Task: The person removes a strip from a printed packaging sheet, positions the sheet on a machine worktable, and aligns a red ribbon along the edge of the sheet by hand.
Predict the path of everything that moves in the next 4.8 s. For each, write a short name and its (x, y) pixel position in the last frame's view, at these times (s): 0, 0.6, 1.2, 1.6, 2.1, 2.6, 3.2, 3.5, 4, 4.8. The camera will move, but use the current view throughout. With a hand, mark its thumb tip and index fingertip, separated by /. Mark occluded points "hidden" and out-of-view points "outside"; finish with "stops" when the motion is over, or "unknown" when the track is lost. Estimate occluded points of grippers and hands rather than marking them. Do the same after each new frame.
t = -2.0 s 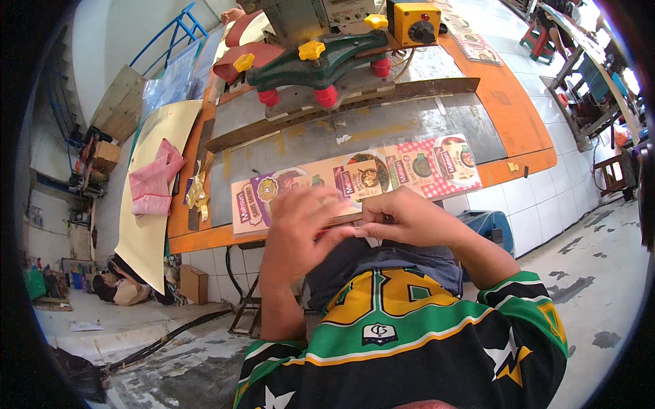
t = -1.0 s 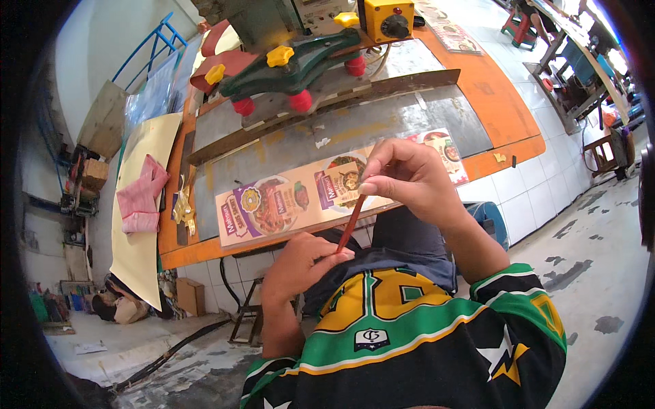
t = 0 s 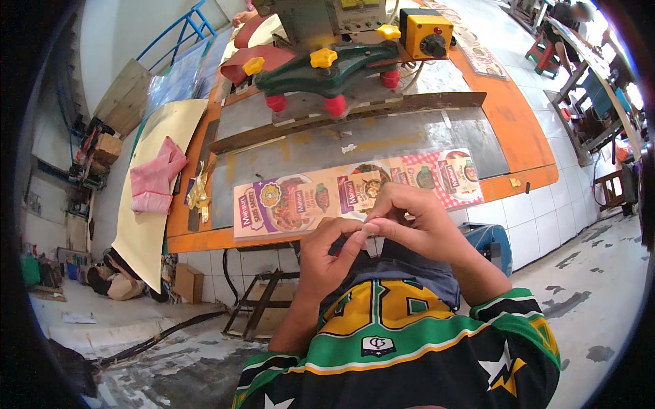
thin red ribbon strip: (364, 231) (376, 231) (398, 199) (387, 173) (357, 142) (347, 144) (345, 145) (347, 145) (349, 144) (346, 133)
left hand: (361, 232)/(362, 227) (369, 244)/(370, 246) (352, 243)/(352, 247) (323, 202)/(325, 213) (305, 153)/(303, 152) (378, 172)/(370, 148) (375, 171)/(366, 146) (355, 170)/(338, 147) (332, 164)/(317, 149) (338, 163)/(325, 146)
right hand: (373, 225)/(380, 222) (388, 209)/(397, 211) (444, 146)/(444, 159) (454, 134)/(452, 146) (401, 133)/(408, 141) (394, 139)/(399, 139) (401, 160)/(389, 143) (400, 162)/(390, 143) (404, 160)/(394, 143) (402, 142)/(390, 124)

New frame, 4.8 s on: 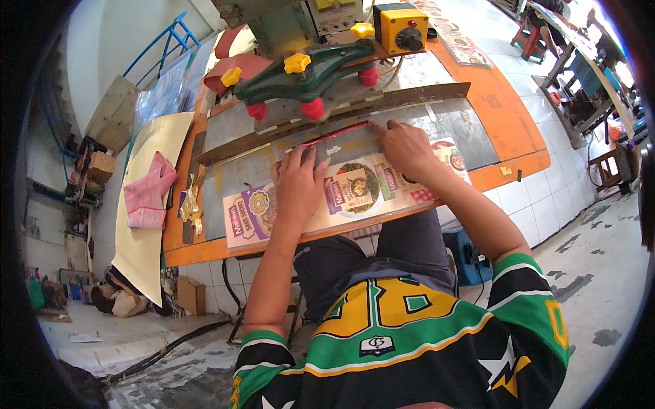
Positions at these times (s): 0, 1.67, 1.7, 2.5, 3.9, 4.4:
left hand: (324, 165)/(311, 149) (362, 148)/(354, 125) stops

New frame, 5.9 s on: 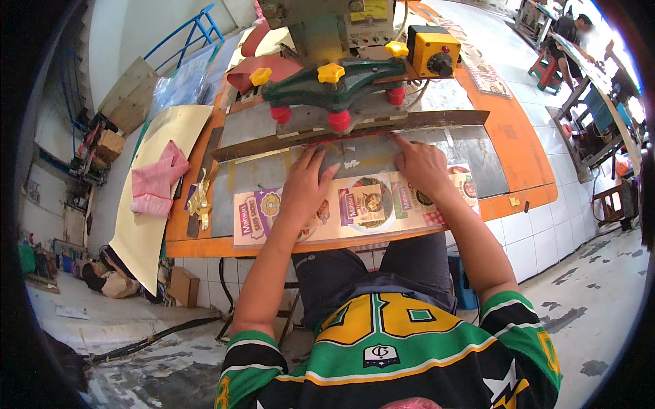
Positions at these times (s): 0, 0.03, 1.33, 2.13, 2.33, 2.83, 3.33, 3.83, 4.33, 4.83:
left hand: (334, 168)/(321, 149) (333, 167)/(320, 149) (330, 165)/(317, 147) (324, 165)/(317, 148) (325, 165)/(316, 149) (326, 165)/(317, 149) (326, 165)/(316, 146) (326, 166)/(315, 148) (328, 164)/(318, 146) (321, 162)/(313, 149)

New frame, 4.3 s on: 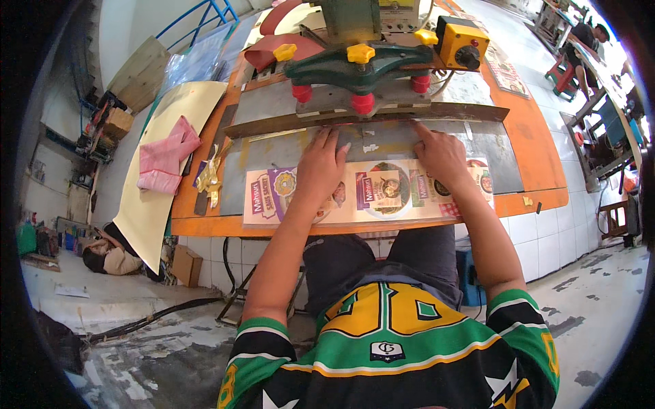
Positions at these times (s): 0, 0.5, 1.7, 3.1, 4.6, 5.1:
left hand: (345, 147)/(335, 129) (338, 145)/(331, 131) (304, 148)/(299, 131) (311, 145)/(312, 129) stops

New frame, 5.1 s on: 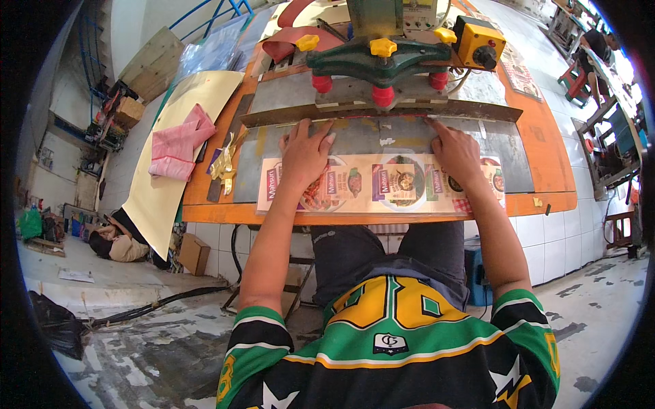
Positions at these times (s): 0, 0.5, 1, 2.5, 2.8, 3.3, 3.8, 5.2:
left hand: (330, 138)/(331, 120) (328, 140)/(325, 122) (324, 138)/(303, 123) (322, 138)/(302, 123) (322, 139)/(303, 123) (322, 138)/(302, 122) (322, 138)/(302, 122) (311, 135)/(285, 126)

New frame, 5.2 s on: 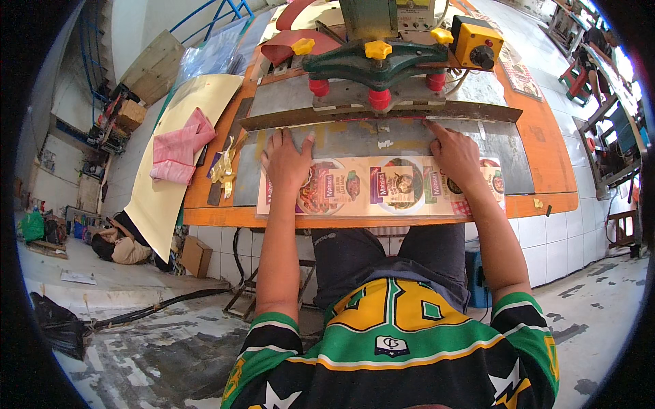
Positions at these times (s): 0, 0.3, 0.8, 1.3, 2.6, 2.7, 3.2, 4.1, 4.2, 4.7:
right hand: (435, 141)/(429, 122) (435, 141)/(429, 121) (435, 141)/(428, 122) (436, 141)/(429, 122) (436, 142)/(428, 121) (435, 142)/(428, 121) (435, 143)/(428, 123) (430, 144)/(425, 125) (430, 144)/(426, 126) (427, 150)/(418, 130)

